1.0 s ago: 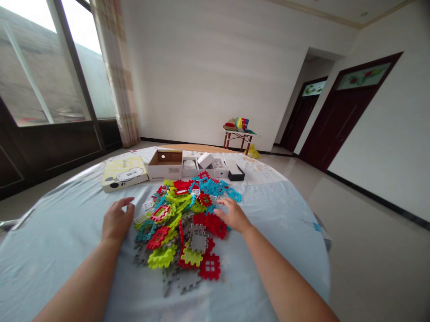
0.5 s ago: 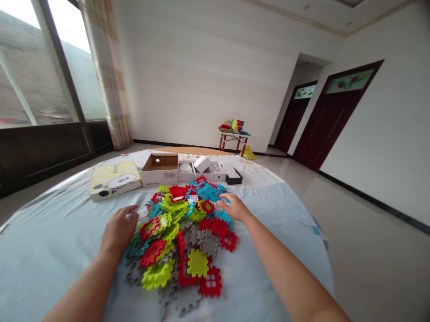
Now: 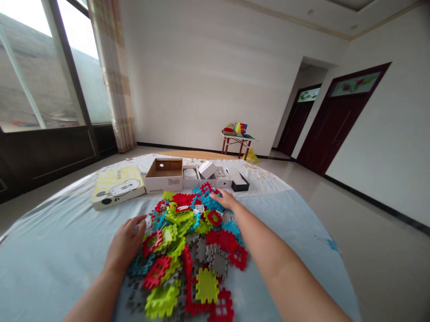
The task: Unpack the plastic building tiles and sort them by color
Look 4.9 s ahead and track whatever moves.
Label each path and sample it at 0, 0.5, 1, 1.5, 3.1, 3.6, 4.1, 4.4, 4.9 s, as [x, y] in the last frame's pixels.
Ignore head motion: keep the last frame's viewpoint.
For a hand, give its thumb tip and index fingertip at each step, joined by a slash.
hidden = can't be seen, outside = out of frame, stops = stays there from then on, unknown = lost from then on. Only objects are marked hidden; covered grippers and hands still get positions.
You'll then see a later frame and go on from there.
blue window tile: hidden hidden hidden hidden [244, 214] [248, 203] [248, 204] [248, 205] [252, 201]
right hand: [211, 196]/[216, 190] [205, 222]/[200, 213] [219, 215]/[217, 210] [210, 248]/[201, 228] [244, 221]/[244, 208] [247, 209]/[250, 202] [239, 194]/[238, 191] [242, 193]/[239, 188] [251, 205]/[249, 196]

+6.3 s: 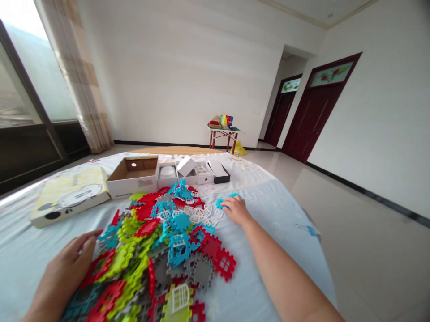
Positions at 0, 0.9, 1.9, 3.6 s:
blue square tile: [221, 204] [228, 199] stops
red frame tile: hidden hidden [198, 234] [258, 197]
right hand: [225, 208]/[221, 205] [226, 202]/[229, 200] [201, 234]/[201, 228] [259, 200]/[261, 196]

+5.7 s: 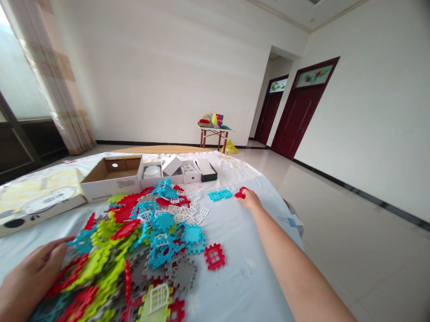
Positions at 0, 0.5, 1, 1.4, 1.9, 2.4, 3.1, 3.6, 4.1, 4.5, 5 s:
white lattice window piece: [204, 212] [204, 212] [204, 212] [204, 212] [213, 216] [218, 218] [223, 220] stops
solid blue tile: [193, 234] [193, 234] [193, 234] [193, 234] [193, 234] [193, 234] [193, 234] [192, 236] [208, 213] [209, 213] [220, 185]
right hand: [239, 199]/[242, 195] [239, 191]/[242, 188] [239, 192]/[243, 188] [204, 212]/[205, 206] [215, 220]/[213, 215] [202, 222]/[200, 215] [222, 209]/[220, 209] [197, 252]/[191, 235] [212, 209]/[211, 210] [210, 221]/[210, 209] [219, 189]/[221, 184]

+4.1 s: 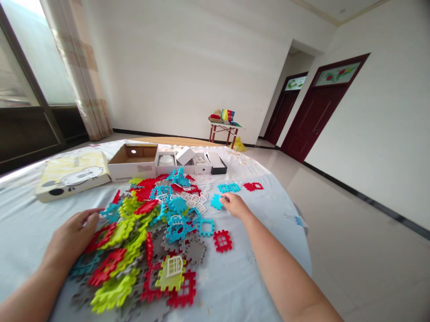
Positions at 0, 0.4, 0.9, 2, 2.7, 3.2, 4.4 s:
solid blue tile: [217, 202] [217, 202] [228, 178] [227, 180] [217, 179] stops
right hand: [221, 199]/[220, 199] [218, 210]/[219, 199] [228, 182]/[230, 177] [231, 190]/[230, 184] [216, 182]/[219, 177] [218, 190]/[222, 184] [229, 183]/[232, 176]

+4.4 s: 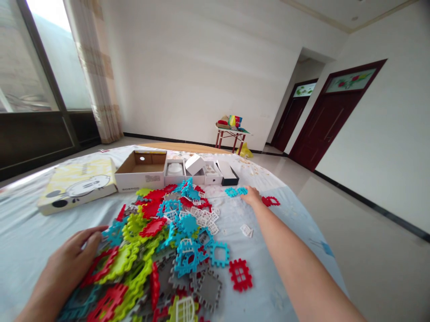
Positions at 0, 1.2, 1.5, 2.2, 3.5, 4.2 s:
blue frame tile: [220, 254] [220, 254] [220, 254] [227, 230] [232, 191] [233, 193]
white lattice window piece: [214, 215] [237, 207] [243, 212] hidden [237, 226] [237, 226]
right hand: [242, 195]/[245, 188] [237, 209]/[234, 206] [242, 216]/[239, 212] [230, 244]/[224, 223] [232, 191]/[236, 184] [224, 220]/[221, 218]

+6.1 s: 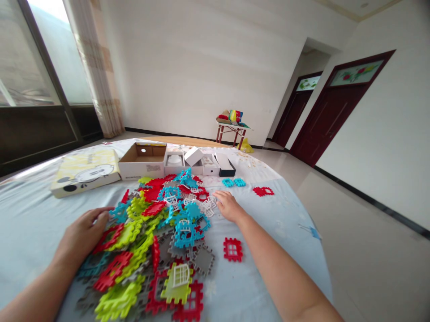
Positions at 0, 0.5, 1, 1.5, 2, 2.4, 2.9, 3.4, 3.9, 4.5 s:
white arched lattice piece: [213, 201] [212, 204] [222, 201] [234, 209] stops
left hand: [108, 213]/[112, 210] [108, 212]/[113, 209] [108, 212]/[113, 210] [108, 211]/[113, 209] [154, 206]/[158, 199] [218, 211]/[216, 208] [210, 210]/[208, 211] [213, 217]/[210, 212] [223, 193]/[220, 198] [207, 193]/[205, 195]
right hand: [218, 203]/[211, 195] [214, 208]/[209, 202] [218, 202]/[215, 201] [244, 200]/[240, 195] [248, 205]/[244, 203] [248, 205]/[244, 203] [247, 205]/[243, 203] [248, 205]/[243, 203] [248, 205]/[243, 203] [250, 202]/[245, 200]

